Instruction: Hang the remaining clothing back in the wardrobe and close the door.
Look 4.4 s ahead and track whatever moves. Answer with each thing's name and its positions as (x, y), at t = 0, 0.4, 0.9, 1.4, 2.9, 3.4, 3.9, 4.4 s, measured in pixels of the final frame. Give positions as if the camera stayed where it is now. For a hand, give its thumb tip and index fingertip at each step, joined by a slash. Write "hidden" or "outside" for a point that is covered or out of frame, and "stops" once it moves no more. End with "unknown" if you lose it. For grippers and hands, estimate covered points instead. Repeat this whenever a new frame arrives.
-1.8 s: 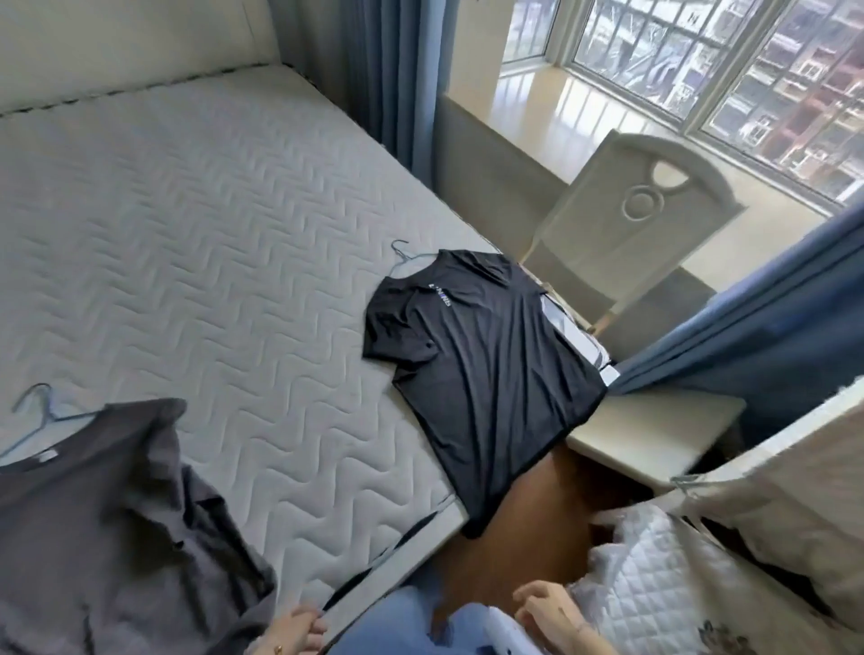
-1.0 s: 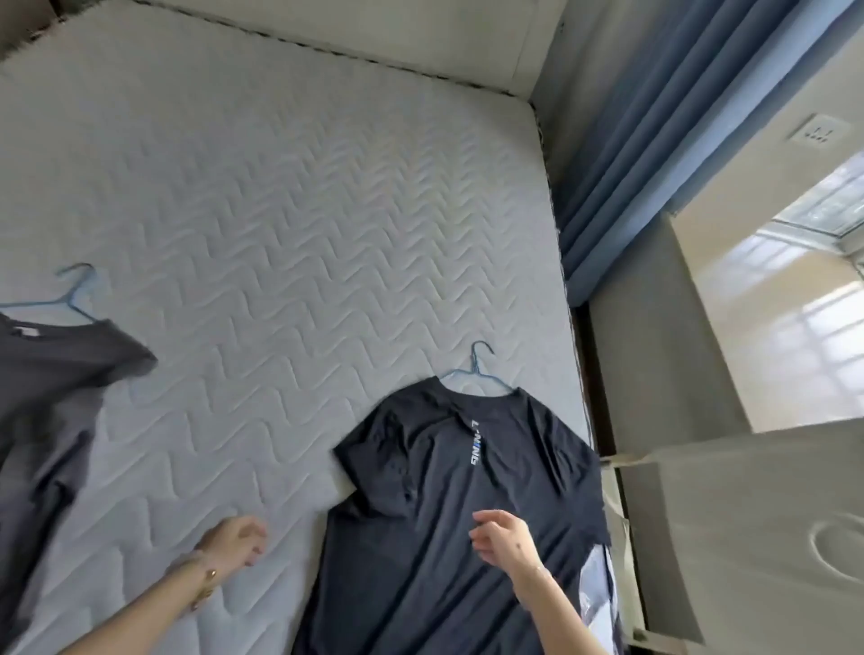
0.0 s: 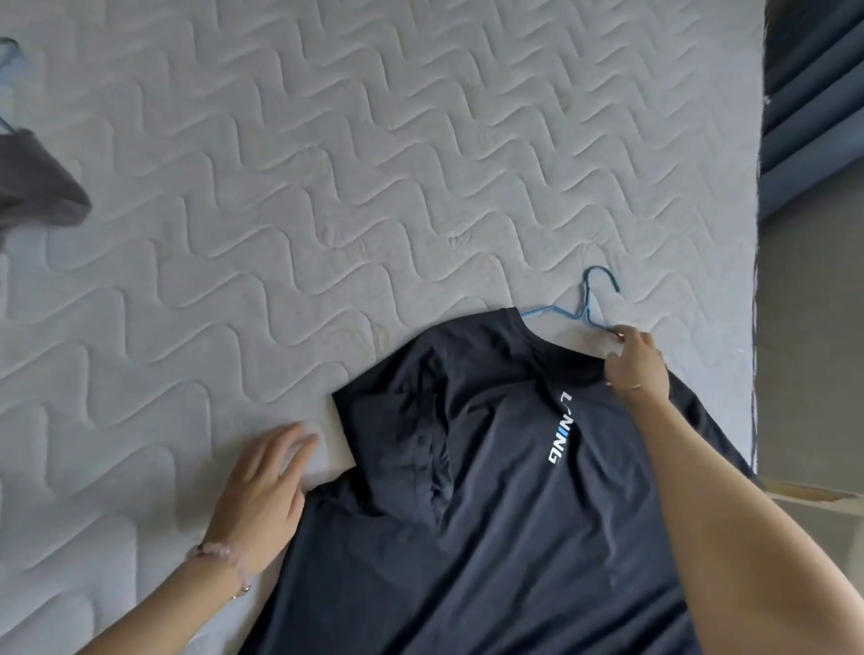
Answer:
black Li-Ning T-shirt on blue hanger: (513, 513) (514, 532) (480, 627) outside outside outside outside outside
gray T-shirt on blue hanger: (34, 189) (34, 189) (34, 189) (34, 189) (34, 189) outside outside outside
left hand: (286, 479)/(307, 444) (250, 504)/(282, 453) outside outside outside outside outside outside
right hand: (616, 357)/(614, 332) (634, 363)/(627, 367) (804, 118)/(696, 183) unknown

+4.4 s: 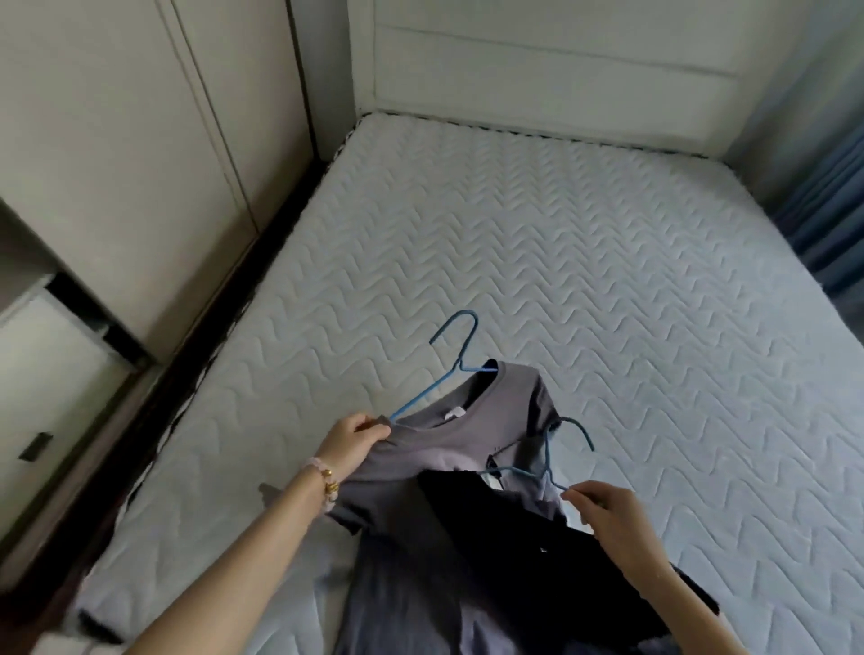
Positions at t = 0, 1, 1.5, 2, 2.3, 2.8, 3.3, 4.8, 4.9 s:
black Li-Ning T-shirt on blue hanger: (553, 574) outside outside outside outside outside outside outside outside
gray T-shirt on blue hanger: (419, 520) outside hidden outside outside outside outside hidden outside
right hand: (566, 496)/(559, 505) outside outside outside outside outside outside outside outside

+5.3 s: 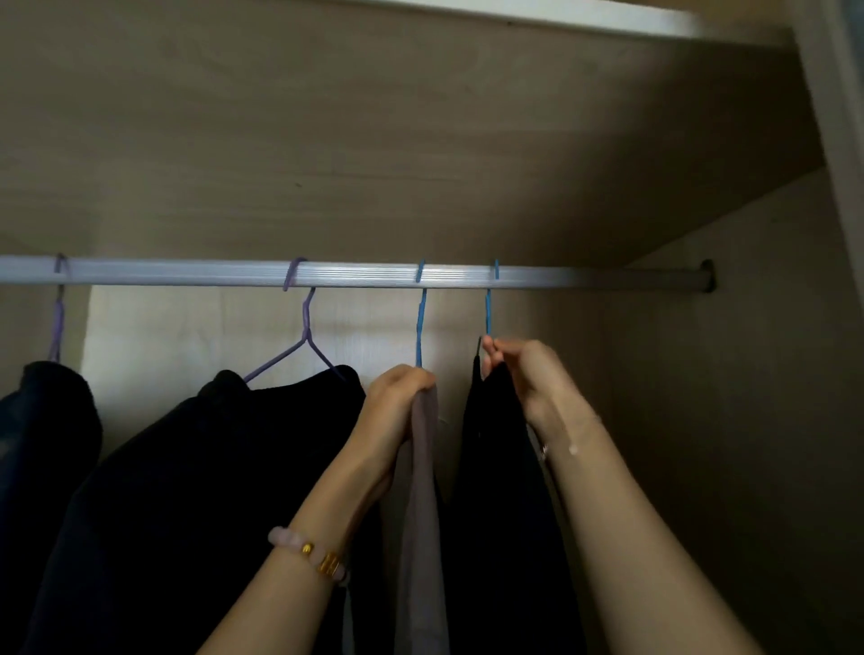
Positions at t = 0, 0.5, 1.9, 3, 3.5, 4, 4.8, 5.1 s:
black Li-Ning T-shirt on blue hanger: (506, 520) (519, 571) (247, 596) (247, 596) (247, 596) (458, 556) (434, 556) (397, 561)
gray T-shirt on blue hanger: (421, 527) (460, 588) outside outside outside (279, 574) (205, 592) (182, 600)
navy top on purple hanger: (41, 486) (41, 486) outside outside outside stops
black pants on purple hanger: (182, 513) (182, 513) (253, 642) (82, 577) (145, 487) stops
left hand: (433, 373)/(436, 383) (462, 400)/(464, 399) outside/(8, 401) outside (154, 326)/(180, 278) (382, 412)/(402, 409) (283, 416)/(298, 406) (263, 419)/(291, 401)
right hand: (489, 345)/(481, 341) (483, 392)/(482, 355) (205, 428)/(241, 405) (32, 449)/(51, 398) (312, 335)/(327, 277) (434, 359)/(473, 376) (455, 398)/(426, 399) (441, 387)/(415, 392)

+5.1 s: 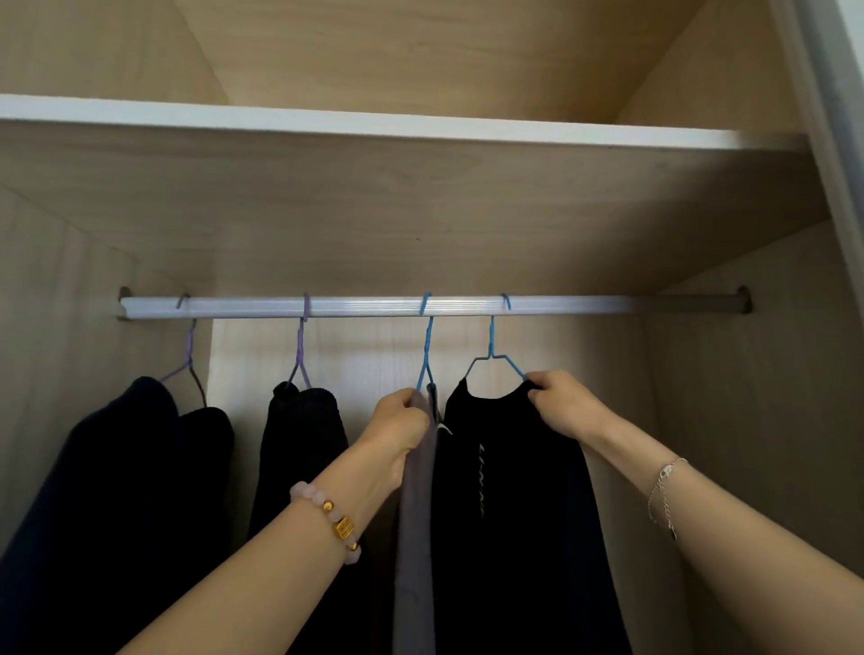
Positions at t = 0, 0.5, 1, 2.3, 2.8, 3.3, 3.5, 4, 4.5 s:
black Li-Ning T-shirt on blue hanger: (520, 527) (551, 533) (587, 535) (638, 618) (638, 618) (638, 618) (638, 618) hidden hidden
gray T-shirt on blue hanger: (416, 533) (447, 538) (478, 553) outside outside outside outside hidden hidden
left hand: (414, 420)/(436, 406) (433, 419)/(453, 401) (441, 423)/(468, 410) outside outside outside outside outside outside
right hand: (540, 395)/(516, 400) (584, 408)/(559, 407) (589, 410)/(559, 402) outside outside outside outside outside outside

